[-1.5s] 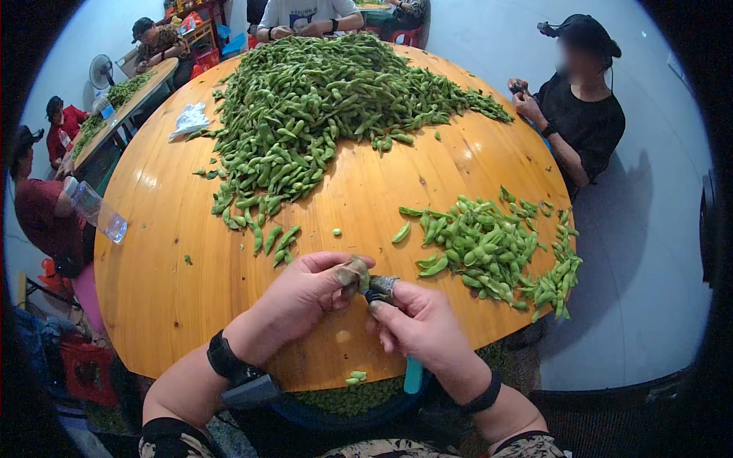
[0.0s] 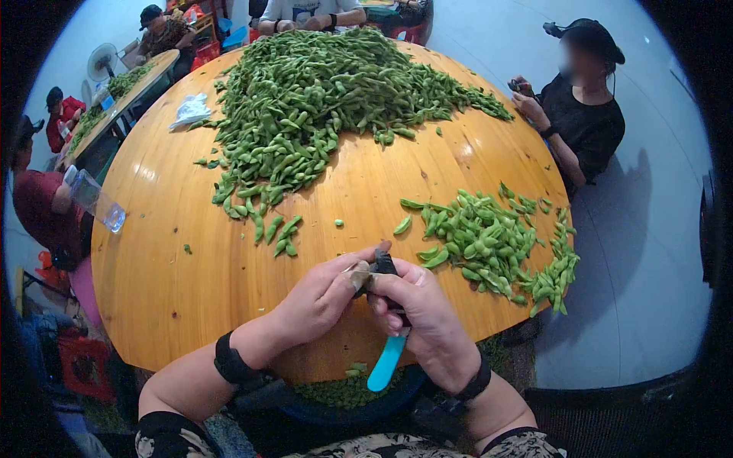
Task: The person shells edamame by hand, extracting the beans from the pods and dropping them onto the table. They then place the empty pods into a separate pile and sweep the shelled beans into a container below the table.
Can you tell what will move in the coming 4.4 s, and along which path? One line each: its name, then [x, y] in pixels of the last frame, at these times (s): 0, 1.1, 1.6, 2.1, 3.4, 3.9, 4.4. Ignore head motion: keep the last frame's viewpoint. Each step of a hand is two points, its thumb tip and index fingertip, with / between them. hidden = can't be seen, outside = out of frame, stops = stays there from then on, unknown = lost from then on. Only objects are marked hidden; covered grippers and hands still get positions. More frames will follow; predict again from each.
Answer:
small knife with turquoise handle: [395, 341] [427, 353] [487, 324] [432, 340] [409, 342] stops
green edamame pod: [369, 275] [381, 300] [445, 256] hidden hidden hidden hidden
left hand: [359, 270]/[381, 246] [360, 298]/[375, 293] [298, 231]/[292, 221] [371, 266]/[379, 251] [364, 267]/[373, 257] [362, 264]/[370, 252] [359, 262]/[368, 250]
right hand: [371, 273]/[369, 281] [394, 300]/[393, 299] [476, 268]/[469, 265] [396, 280]/[389, 289] [386, 277]/[376, 280] [385, 277]/[372, 272] [384, 277]/[370, 269]

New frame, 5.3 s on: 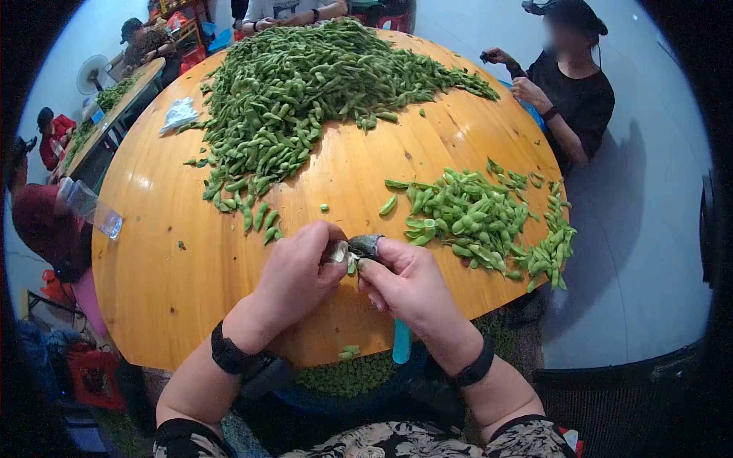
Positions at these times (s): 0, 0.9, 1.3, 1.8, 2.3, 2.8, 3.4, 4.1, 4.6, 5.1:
small knife with turquoise handle: [402, 326] [417, 313] [424, 307] [397, 312] [386, 314] [392, 307] [403, 311] [390, 307] [393, 316] [472, 294]
green edamame pod: hidden hidden [317, 223] [335, 241] [336, 241] [332, 237] [343, 235] [330, 231] [334, 243] [422, 234]
left hand: [340, 258]/[335, 240] [265, 224]/[260, 215] [312, 229]/[315, 218] [336, 250]/[345, 225] [323, 252]/[338, 226] [321, 236]/[340, 219] [341, 246]/[346, 226] [318, 220]/[334, 225] [320, 239]/[334, 234] [262, 270]/[267, 259]
right hand: [361, 264]/[347, 258] [369, 264]/[366, 257] [375, 246]/[368, 253] [354, 255]/[346, 259] [348, 253]/[341, 259] [358, 243]/[347, 244] [365, 246]/[358, 251] [351, 244]/[339, 247] [353, 257]/[341, 251] [455, 234]/[442, 228]

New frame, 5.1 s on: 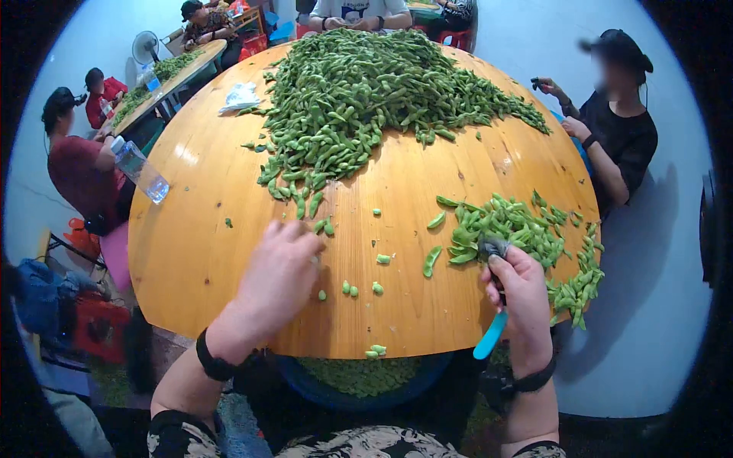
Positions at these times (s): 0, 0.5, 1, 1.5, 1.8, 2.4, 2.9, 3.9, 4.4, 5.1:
small knife with turquoise handle: [499, 317] [447, 336] [424, 327] [421, 328] [423, 333] [422, 343] [426, 356] [488, 339] [443, 349] [427, 350]
green edamame pod: hidden [368, 241] [388, 245] [391, 251] [388, 254] [380, 256] [394, 267] hidden hidden hidden
green edamame pod: hidden hidden [329, 224] [329, 224] [329, 224] [329, 224] [329, 224] [375, 249] [400, 263] [392, 271]
left hand: [310, 260]/[317, 251] [364, 245]/[371, 235] [378, 247]/[392, 234] [381, 259]/[397, 230] [370, 268]/[389, 235] [376, 256]/[396, 253] [397, 273]/[406, 257] [320, 234]/[336, 223] [397, 274]/[409, 256] [389, 272]/[403, 262]
right hand: [495, 258]/[483, 250] [418, 277]/[405, 267] [402, 263]/[393, 273] [400, 263]/[391, 267] [399, 270]/[389, 268] [392, 276]/[383, 263] [403, 287]/[392, 276] [479, 279]/[469, 265] [423, 286]/[410, 289] [417, 283]/[408, 284]

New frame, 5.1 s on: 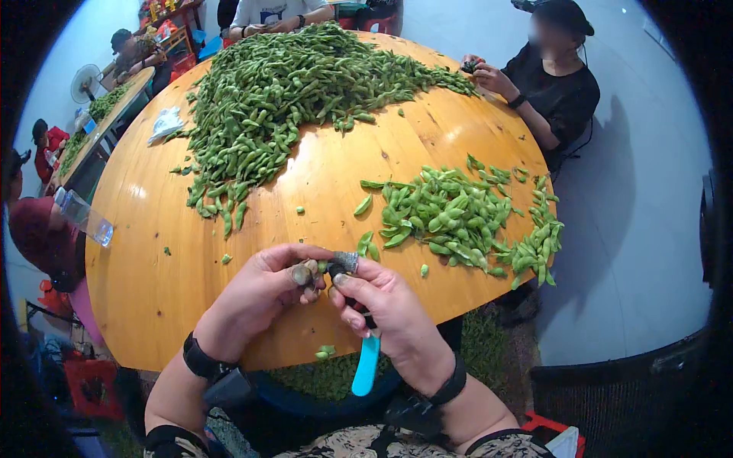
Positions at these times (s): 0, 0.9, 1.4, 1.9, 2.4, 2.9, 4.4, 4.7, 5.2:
small knife with turquoise handle: [370, 342] [426, 293] [421, 310] [415, 326] [398, 325] [380, 317] [374, 317] [376, 315] [368, 326]
green edamame pod: [323, 267] [402, 204] hidden hidden hidden hidden hidden hidden hidden
green edamame pod: hidden hidden hidden hidden [276, 221] [326, 243] [319, 238] [320, 238] [311, 256]
left hand: [311, 269]/[326, 256] [289, 266]/[307, 260] [243, 274]/[250, 263] [263, 225]/[262, 209] [271, 226]/[265, 216] [320, 256]/[334, 218] [317, 243]/[328, 223] [312, 238]/[319, 228] [301, 250]/[311, 249]
right hand: [343, 274]/[334, 277] [418, 222]/[409, 219] [370, 296]/[370, 291] [390, 267]/[371, 262] [362, 268]/[344, 259] [341, 258]/[333, 265] [334, 251]/[325, 253] [343, 249]/[331, 245] [330, 264]/[318, 260]

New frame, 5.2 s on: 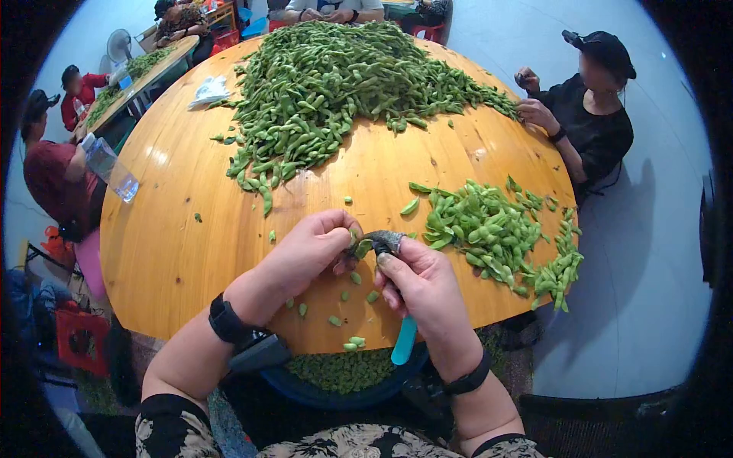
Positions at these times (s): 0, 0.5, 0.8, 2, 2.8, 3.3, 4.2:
small knife with turquoise handle: [409, 323] [425, 318] [419, 320] [414, 321] [401, 333] [449, 307] [436, 324]
green edamame pod: [362, 246] [377, 239] [374, 251] [385, 246] [367, 255] [429, 236] hidden
left hand: [351, 239]/[361, 240] [356, 239]/[371, 211] [365, 249]/[378, 207] [372, 246]/[363, 257] [353, 256]/[361, 255] [347, 245]/[352, 246] [354, 239]/[365, 228]
right hand: [383, 257]/[370, 252] [408, 249]/[395, 246] [392, 254]/[379, 248] [404, 251]/[393, 242] [390, 265]/[376, 261] [448, 241]/[441, 242] [404, 262]/[391, 263]

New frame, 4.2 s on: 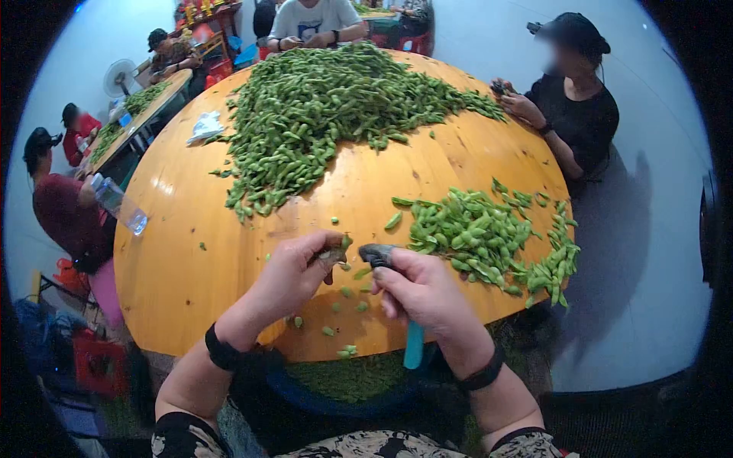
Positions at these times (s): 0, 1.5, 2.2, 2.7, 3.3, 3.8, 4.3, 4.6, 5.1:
small knife with turquoise handle: [415, 327] [387, 322] [384, 326] [397, 322] [388, 317] [387, 319] [393, 321] [384, 317] [375, 320]
left hand: [336, 255]/[345, 244] [347, 264]/[361, 243] [348, 269]/[362, 238] [344, 265]/[363, 241] [339, 253]/[358, 242] [348, 255]/[354, 244] [340, 251]/[347, 245] [336, 247]/[348, 250] [329, 250]/[343, 256]
right hand: [378, 272]/[368, 274] [366, 260]/[360, 262] [364, 262]/[355, 269] [371, 259]/[363, 263] [365, 257]/[356, 260] [361, 264]/[348, 261] [364, 260]/[355, 262] [362, 258]/[352, 259] [359, 259]/[349, 252]

